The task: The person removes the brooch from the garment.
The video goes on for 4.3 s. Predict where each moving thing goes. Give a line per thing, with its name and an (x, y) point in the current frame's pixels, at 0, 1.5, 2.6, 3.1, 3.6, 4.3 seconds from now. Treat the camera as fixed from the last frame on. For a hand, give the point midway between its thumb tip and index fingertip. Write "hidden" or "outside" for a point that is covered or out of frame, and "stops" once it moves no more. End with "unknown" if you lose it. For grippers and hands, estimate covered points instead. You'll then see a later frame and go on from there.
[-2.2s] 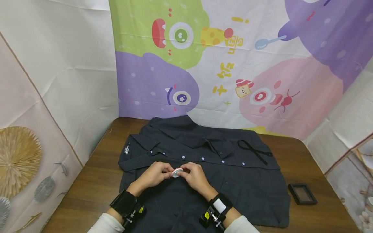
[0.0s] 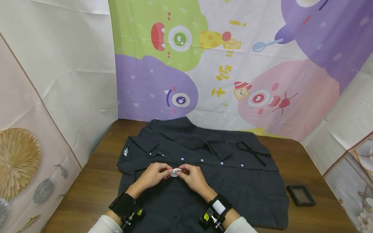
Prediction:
right hand: (176, 168) (175, 173) stops

